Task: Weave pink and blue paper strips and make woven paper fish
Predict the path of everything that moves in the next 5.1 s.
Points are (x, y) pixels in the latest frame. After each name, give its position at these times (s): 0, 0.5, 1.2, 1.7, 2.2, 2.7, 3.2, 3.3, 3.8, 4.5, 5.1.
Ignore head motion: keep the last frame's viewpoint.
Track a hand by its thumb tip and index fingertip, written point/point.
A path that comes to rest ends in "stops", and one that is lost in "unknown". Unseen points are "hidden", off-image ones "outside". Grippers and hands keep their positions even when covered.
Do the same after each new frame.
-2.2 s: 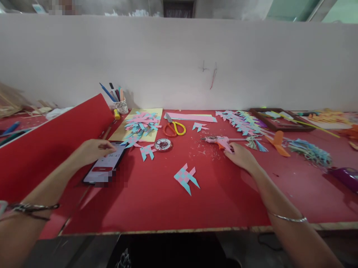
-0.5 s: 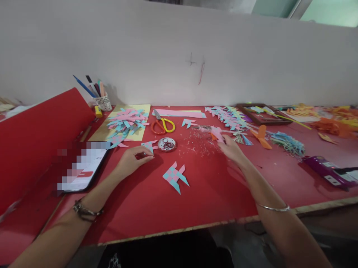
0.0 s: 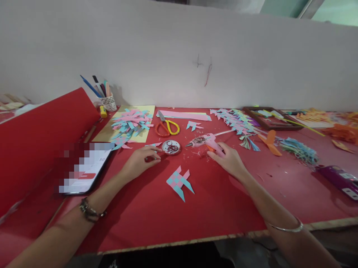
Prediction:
pink hot glue gun: (209, 141) (212, 139) (193, 153) (192, 158) (191, 158) (191, 158) (192, 156) (192, 156) (193, 156) (205, 147) (205, 147)
left hand: (161, 156)/(157, 159) (165, 146)/(165, 147) (154, 161)/(150, 163) (157, 167)/(155, 170) (157, 168)/(156, 170) (161, 177)/(161, 180) (161, 178)/(161, 180) (161, 178)/(161, 181) (170, 191)/(170, 196) (164, 175)/(164, 177) (166, 175)/(166, 177)
right hand: (209, 151)/(213, 150) (212, 150)/(214, 149) (197, 168)/(198, 156) (198, 171)/(196, 160) (199, 170)/(196, 162) (199, 170)/(196, 161) (198, 168)/(197, 159) (198, 168)/(197, 159) (198, 168)/(197, 159) (206, 156)/(211, 147) (185, 192)/(176, 182)

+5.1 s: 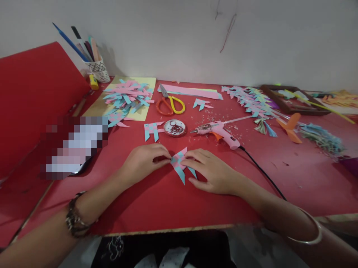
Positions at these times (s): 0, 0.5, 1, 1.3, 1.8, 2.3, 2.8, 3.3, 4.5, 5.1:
left hand: (169, 159)/(169, 161) (168, 159)/(170, 161) (165, 160)/(170, 161) (167, 160)/(171, 160) (167, 161)/(170, 159) (166, 159)/(169, 161) (163, 161)/(170, 160) (164, 163)/(171, 162) (173, 166)/(172, 153) (177, 173)/(174, 161)
right hand: (190, 178)/(180, 167) (190, 178)/(181, 167) (178, 188)/(171, 161) (178, 187)/(171, 160) (179, 186)/(172, 162) (182, 181)/(175, 160) (183, 182)/(175, 161) (184, 181)/(176, 162) (187, 173)/(183, 161) (190, 165)/(185, 150)

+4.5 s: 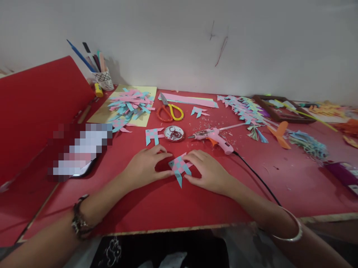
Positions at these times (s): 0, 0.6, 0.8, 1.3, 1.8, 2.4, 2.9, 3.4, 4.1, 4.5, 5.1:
pink and blue woven paper fish: (179, 167) (181, 168) (181, 168) (164, 150) (159, 143) (153, 136) stops
pink and blue woven paper fish: (198, 112) (198, 112) (198, 112) (198, 112) (198, 112) (198, 112) (198, 112) (196, 111) (197, 113) (193, 123) (178, 167)
left hand: (172, 169)/(171, 157) (176, 176)/(173, 165) (175, 171)/(175, 162) (161, 147)/(154, 155) unknown
right hand: (186, 175)/(181, 164) (188, 168)/(184, 154) (187, 169)/(183, 160) (188, 170)/(185, 167) (190, 170)/(188, 175) (191, 167)/(190, 173) (198, 146)/(195, 151) (195, 115)/(201, 115) (197, 113)/(201, 111) unknown

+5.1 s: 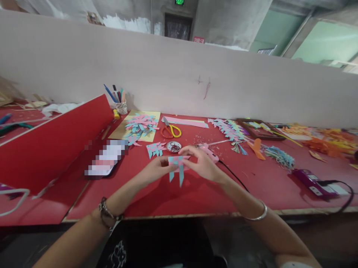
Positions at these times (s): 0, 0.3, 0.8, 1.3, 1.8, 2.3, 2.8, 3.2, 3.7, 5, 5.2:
pink hot glue gun: (206, 150) (204, 149) (207, 140) (191, 152) (189, 154) (189, 154) (189, 154) (189, 153) (197, 147) (189, 154) (189, 154)
pink and blue woven paper fish: (177, 165) (169, 172) (174, 174) stops
left hand: (176, 167)/(177, 167) (169, 174)/(167, 168) (163, 197)/(166, 182) (166, 200)/(170, 180) (167, 200)/(170, 181) (166, 199)/(170, 180) stops
right hand: (184, 158)/(179, 153) (204, 155)/(206, 151) (209, 151)/(207, 149) (190, 164)/(194, 154) (191, 166)/(191, 155) (192, 165)/(191, 155) (192, 165)/(192, 155) (192, 164)/(192, 155) (196, 158)/(200, 149) (192, 164)/(192, 156) (192, 164)/(192, 155)

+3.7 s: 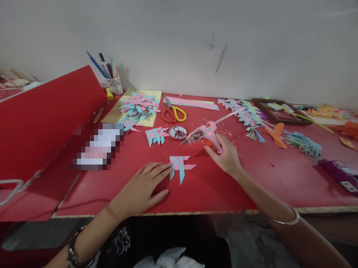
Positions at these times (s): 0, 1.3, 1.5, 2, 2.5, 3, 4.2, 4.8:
pink hot glue gun: (208, 132) (197, 140) (197, 140) (199, 139) (224, 126) (219, 126) (227, 130) (227, 130)
right hand: (206, 146)/(210, 135) (200, 152)/(199, 142) (200, 152)/(199, 142) (200, 152)/(201, 141) (219, 136)/(223, 133) (218, 123)/(220, 121) (177, 138)/(175, 140) (176, 131)/(175, 131)

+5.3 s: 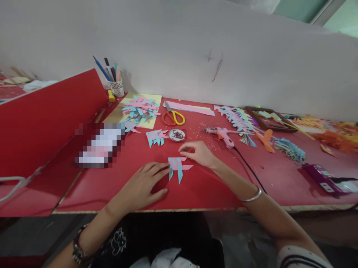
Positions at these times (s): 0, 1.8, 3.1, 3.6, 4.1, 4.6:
right hand: (181, 153)/(178, 154) (176, 159)/(174, 162) (172, 159)/(171, 161) (171, 157)/(170, 160) (173, 157)/(169, 159) (172, 161)/(168, 163)

